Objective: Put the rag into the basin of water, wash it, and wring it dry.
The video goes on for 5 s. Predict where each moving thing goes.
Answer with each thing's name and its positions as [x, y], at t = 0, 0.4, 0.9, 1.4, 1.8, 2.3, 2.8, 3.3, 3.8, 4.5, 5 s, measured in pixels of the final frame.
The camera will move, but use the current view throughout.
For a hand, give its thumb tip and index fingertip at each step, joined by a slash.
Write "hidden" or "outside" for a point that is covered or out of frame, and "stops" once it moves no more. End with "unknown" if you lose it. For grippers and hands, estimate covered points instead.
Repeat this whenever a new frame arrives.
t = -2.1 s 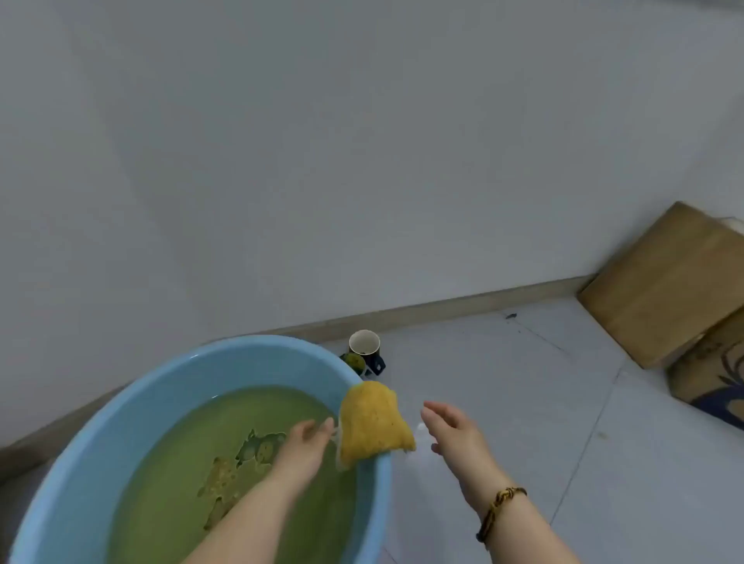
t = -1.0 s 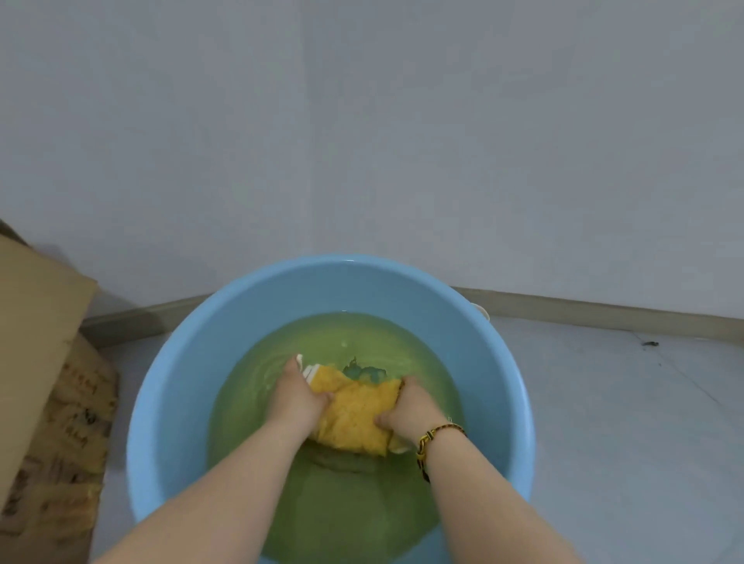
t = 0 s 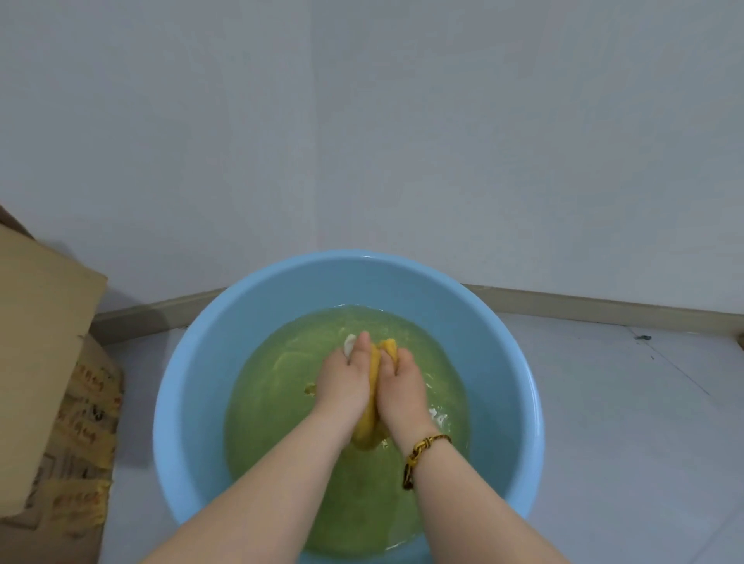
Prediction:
yellow rag with white trim: [372, 390] [375, 382] [366, 357] [373, 389] [361, 378] [361, 402] [354, 359] [370, 369] [380, 362] hidden hidden
left hand: [359, 326]/[372, 361] [337, 327]/[356, 339] [349, 315]/[365, 326] [389, 326]/[341, 346] [364, 313]/[361, 339] [353, 316]/[349, 362] [395, 317]/[351, 333] [378, 358]/[392, 349] [408, 353]/[409, 328] unknown
right hand: [380, 346]/[375, 362] [392, 333]/[399, 356] [334, 392]/[407, 310] [387, 419]/[388, 382] [343, 405]/[353, 339] [343, 445]/[337, 411] [371, 393]/[375, 353] [338, 399]/[334, 372] [341, 401]/[339, 369] unknown

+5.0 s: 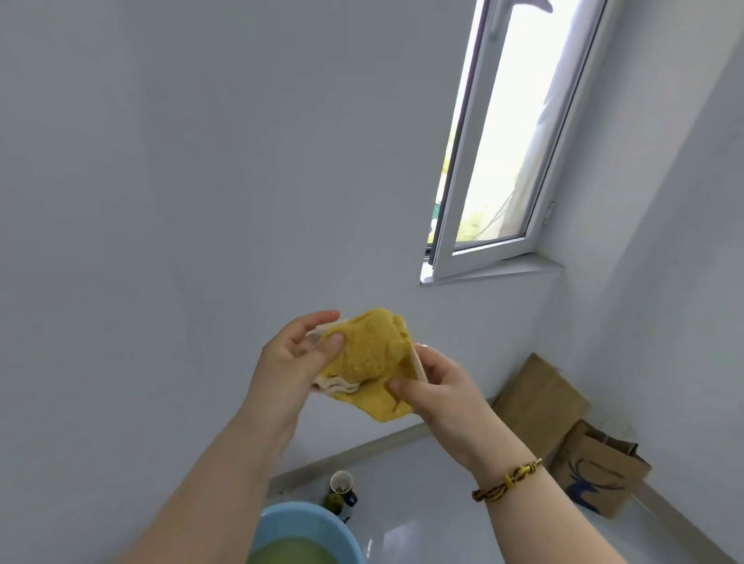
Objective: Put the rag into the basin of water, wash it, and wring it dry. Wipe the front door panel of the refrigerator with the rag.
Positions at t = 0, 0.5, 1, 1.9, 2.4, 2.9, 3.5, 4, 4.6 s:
yellow rag with white trim: [370, 361] outside outside outside hidden hidden hidden hidden hidden
left hand: [356, 339]/[344, 314] outside outside outside outside unknown
right hand: [382, 387]/[372, 357] outside outside outside unknown

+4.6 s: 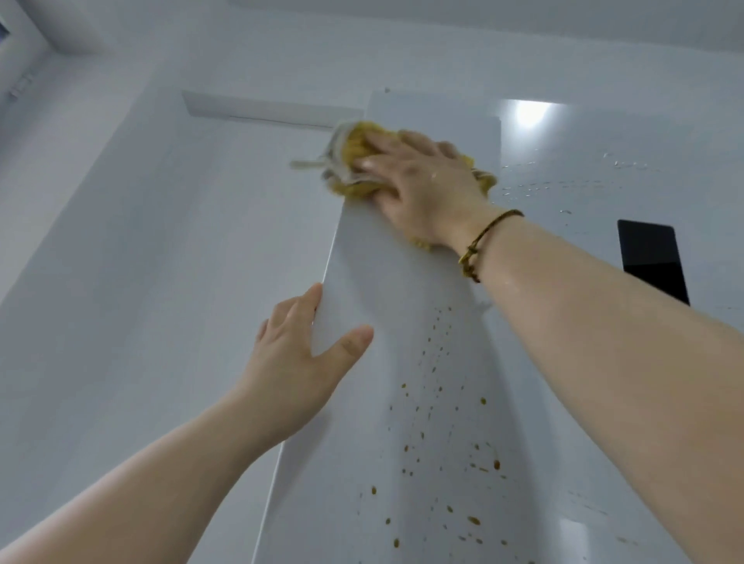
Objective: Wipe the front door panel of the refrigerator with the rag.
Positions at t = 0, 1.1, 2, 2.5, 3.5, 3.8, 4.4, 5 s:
yellow rag with white trim: [393, 172] [516, 189] [631, 191] [710, 200] outside outside outside outside
left hand: [359, 312]/[323, 264] [503, 339]/[455, 277] [638, 353]/[538, 273] [644, 357]/[538, 264] outside outside/[742, 380] outside [718, 425]/[649, 347]
right hand: [373, 181]/[352, 149] [502, 201]/[475, 167] [609, 198]/[580, 162] [675, 201]/[660, 161] outside outside outside outside

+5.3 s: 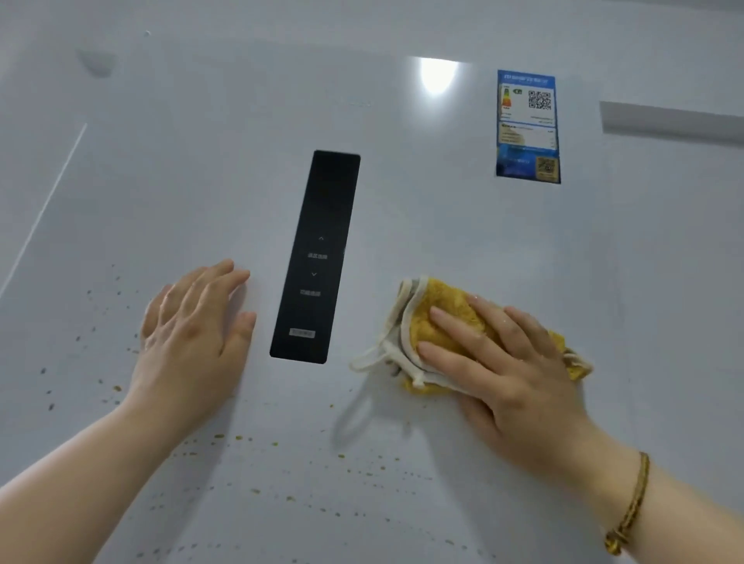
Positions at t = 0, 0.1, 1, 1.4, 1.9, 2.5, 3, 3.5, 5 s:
yellow rag with white trim: [471, 340] [480, 317] [392, 284] [394, 317] [382, 356] [176, 328] [118, 293] [82, 284] [81, 456]
left hand: [256, 304]/[242, 260] [250, 303]/[241, 260] [227, 310]/[241, 268] [215, 305]/[235, 260] [104, 299]/[125, 241] outside outside outside outside
right hand: [452, 357]/[423, 332] [463, 338]/[436, 311] [380, 312]/[350, 280] [385, 341]/[359, 303] [363, 382]/[336, 342] [141, 361]/[140, 323] [67, 325]/[81, 294] [29, 320]/[46, 294] [47, 488]/[22, 456]

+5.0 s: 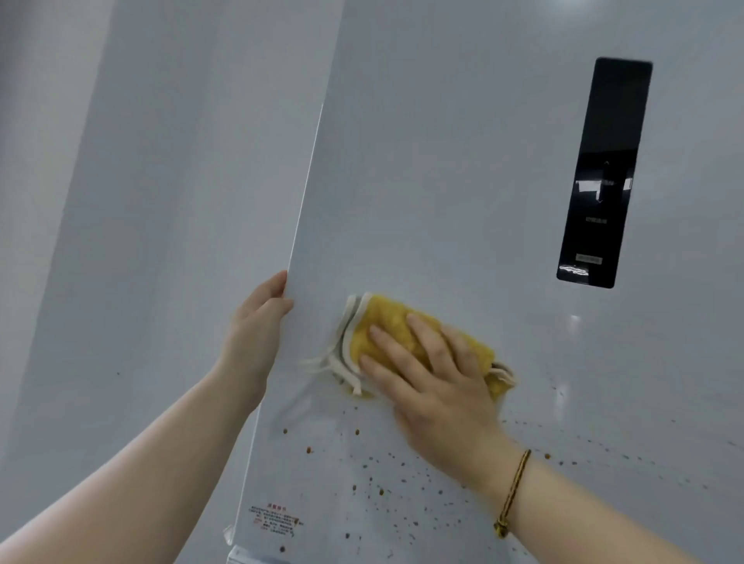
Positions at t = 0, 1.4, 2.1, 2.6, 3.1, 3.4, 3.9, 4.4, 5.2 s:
yellow rag with white trim: [413, 349] [577, 313] [703, 406] outside outside outside outside outside outside
left hand: [287, 307]/[321, 273] [502, 381]/[435, 313] [524, 385]/[474, 314] [644, 433]/[523, 328] [656, 459]/[569, 339] [625, 445]/[564, 337] [629, 443]/[566, 335] [627, 446]/[569, 339] [578, 420]/[559, 350]
right hand: [395, 369]/[367, 344] [567, 338]/[533, 300] [699, 419]/[646, 399] outside/[714, 447] outside outside outside outside outside

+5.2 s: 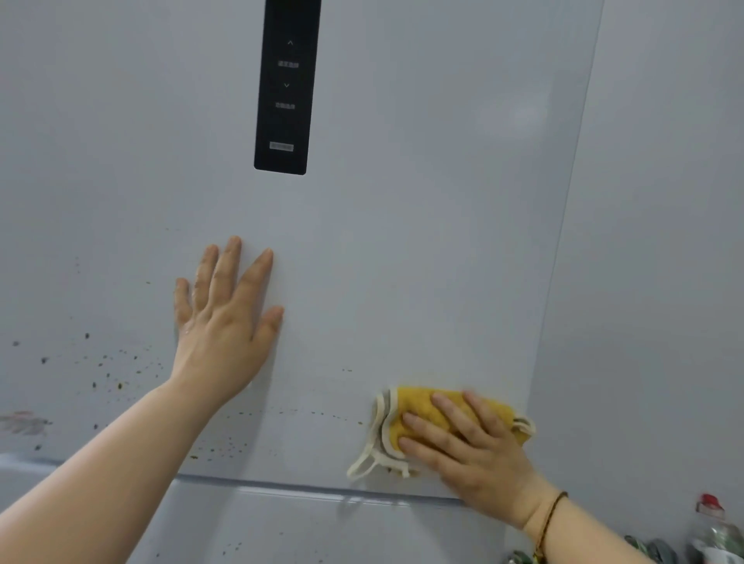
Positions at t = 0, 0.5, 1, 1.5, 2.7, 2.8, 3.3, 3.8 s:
yellow rag with white trim: [442, 430] [383, 417] [364, 371] [339, 345] [226, 318] [214, 350] [181, 335] [134, 325]
left hand: [279, 297]/[263, 236] [219, 314]/[206, 261] [203, 321]/[195, 260] [188, 319]/[190, 258] outside outside outside outside
right hand: [426, 434]/[399, 412] [357, 435]/[339, 409] [341, 390]/[328, 357] [320, 360]/[304, 328] [209, 329]/[193, 297] [190, 370]/[173, 337] [153, 355]/[149, 320] [111, 334]/[102, 307]

